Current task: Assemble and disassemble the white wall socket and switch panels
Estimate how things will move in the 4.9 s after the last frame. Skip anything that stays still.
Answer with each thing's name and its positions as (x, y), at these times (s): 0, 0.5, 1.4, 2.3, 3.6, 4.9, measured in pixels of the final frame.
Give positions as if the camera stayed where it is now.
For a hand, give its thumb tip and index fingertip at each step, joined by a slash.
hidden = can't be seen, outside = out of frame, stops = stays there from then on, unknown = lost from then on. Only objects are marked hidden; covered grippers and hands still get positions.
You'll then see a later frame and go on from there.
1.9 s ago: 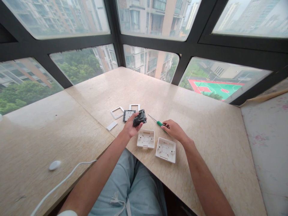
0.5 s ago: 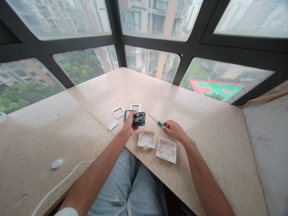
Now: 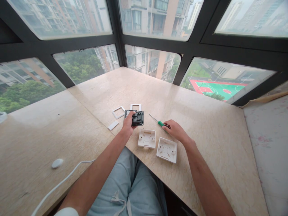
dark grey switch module: (138, 118) (138, 117) (138, 120) (138, 119) (106, 122) (104, 119)
left hand: (135, 112)/(135, 115) (135, 111)/(135, 115) (136, 115)/(136, 115) (136, 113)/(137, 113) (102, 128)/(108, 123) (127, 139)/(130, 131)
right hand: (163, 126)/(162, 126) (163, 126)/(163, 126) (163, 126)/(163, 127) (163, 126)/(162, 126) (162, 126)/(163, 125) (178, 139)/(179, 135)

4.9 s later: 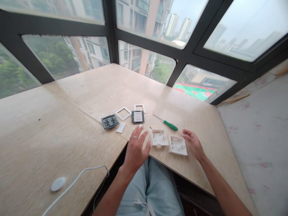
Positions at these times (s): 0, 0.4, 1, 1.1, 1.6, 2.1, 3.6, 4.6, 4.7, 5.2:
white mounting box: (159, 138) (157, 136) (142, 128) stops
white mounting box: (178, 145) (177, 145) (159, 123) (158, 122) (153, 114) stops
green-handled screwdriver: (168, 124) (168, 124) (168, 124) (168, 124) (170, 120) (167, 117) (156, 116) stops
left hand: (147, 140)/(149, 131) (154, 146)/(157, 141) (147, 137)/(147, 130) (148, 137)/(149, 129) (162, 147)/(165, 142) (162, 141)/(164, 138) (162, 139)/(164, 139) stops
right hand: (185, 135)/(184, 131) (181, 157)/(180, 148) (159, 132)/(157, 126) (158, 133)/(157, 123) (175, 128)/(175, 119) (165, 121)/(167, 120) (199, 158)/(195, 155) (196, 157)/(190, 156) stops

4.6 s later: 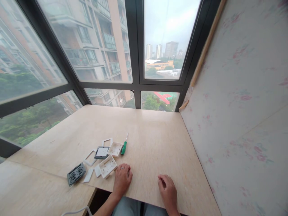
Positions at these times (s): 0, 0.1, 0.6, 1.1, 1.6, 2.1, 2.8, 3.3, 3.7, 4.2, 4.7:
white mounting box: (108, 166) (108, 166) (108, 166) (108, 166) (108, 167) (110, 166) (154, 177) (154, 172) (153, 173) (154, 172) (155, 171)
left hand: (129, 170)/(130, 171) (129, 170)/(130, 171) (129, 171)/(130, 171) (128, 173)/(131, 173) (108, 174)/(110, 170) (108, 177)/(100, 158) (148, 189)/(146, 164) (149, 185)/(148, 161) (149, 184)/(147, 163) (163, 208)/(150, 182) (149, 180)/(150, 164)
right hand: (161, 178)/(158, 179) (161, 179)/(158, 178) (162, 180)/(160, 179) (161, 179)/(161, 178) (161, 179)/(161, 177) (162, 180)/(161, 178) (162, 180)/(160, 179) (165, 181)/(161, 174) (165, 182)/(161, 174) (165, 181)/(163, 172) (165, 181)/(163, 170)

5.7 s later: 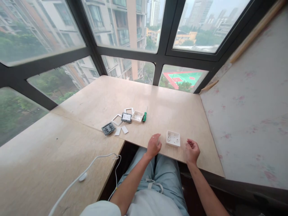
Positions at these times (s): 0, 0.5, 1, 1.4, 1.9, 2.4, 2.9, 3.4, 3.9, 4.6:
white socket module with grey frame: (126, 118) (126, 118) (126, 117) (148, 118) (186, 139) (174, 138) (172, 136) (173, 138) stops
left hand: (159, 142)/(161, 135) (155, 141)/(157, 136) (156, 140)/(158, 138) (154, 141)/(156, 138) (154, 140)/(157, 138) (162, 144)/(161, 134) (172, 142)/(174, 130) (172, 142)/(173, 128) (171, 144)/(171, 127) (171, 142)/(173, 129)
right hand: (186, 142)/(187, 140) (126, 123)/(126, 114) (123, 124)/(120, 113) (148, 115)/(144, 111) (184, 136)/(187, 131) (171, 135)/(176, 129) (169, 134)/(174, 129) (173, 144)/(177, 129) (174, 143)/(176, 130) (176, 144)/(177, 132)

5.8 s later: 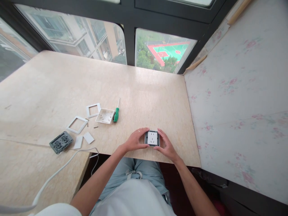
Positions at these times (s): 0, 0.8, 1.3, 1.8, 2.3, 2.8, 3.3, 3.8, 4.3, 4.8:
small metal screw: (96, 127) (96, 127) (96, 127) (96, 127) (97, 128) (98, 130) (117, 137) (125, 137) (137, 139) (147, 135)
left hand: (149, 146)/(150, 130) (147, 141)/(147, 127) (130, 135)/(133, 134) (88, 132)/(89, 128) (94, 129)/(96, 130) (95, 132)/(97, 133) (116, 138)/(115, 137) (123, 139)/(122, 138) (136, 138)/(136, 138) (145, 136)/(148, 136)
right hand: (155, 148)/(158, 131) (158, 143)/(159, 130) (160, 135)/(159, 132) (161, 135)/(160, 132) (162, 136)/(162, 133) (162, 136)/(161, 134) (162, 137)/(160, 135) (162, 137)/(160, 136) (163, 137)/(160, 135) (155, 144)/(159, 133)

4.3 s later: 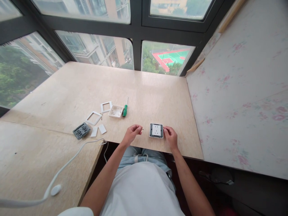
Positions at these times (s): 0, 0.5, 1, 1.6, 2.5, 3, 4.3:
small metal screw: (143, 129) (151, 126) (152, 127) (152, 128) hidden hidden hidden
left hand: (142, 128)/(142, 129) (149, 127)/(152, 127) (151, 128)/(154, 128) (150, 128)/(153, 128) (150, 128)/(153, 129) (151, 128)/(153, 131) (151, 133)/(153, 130)
right hand: (166, 129)/(163, 128) (159, 135)/(162, 125) (156, 137)/(159, 126) stops

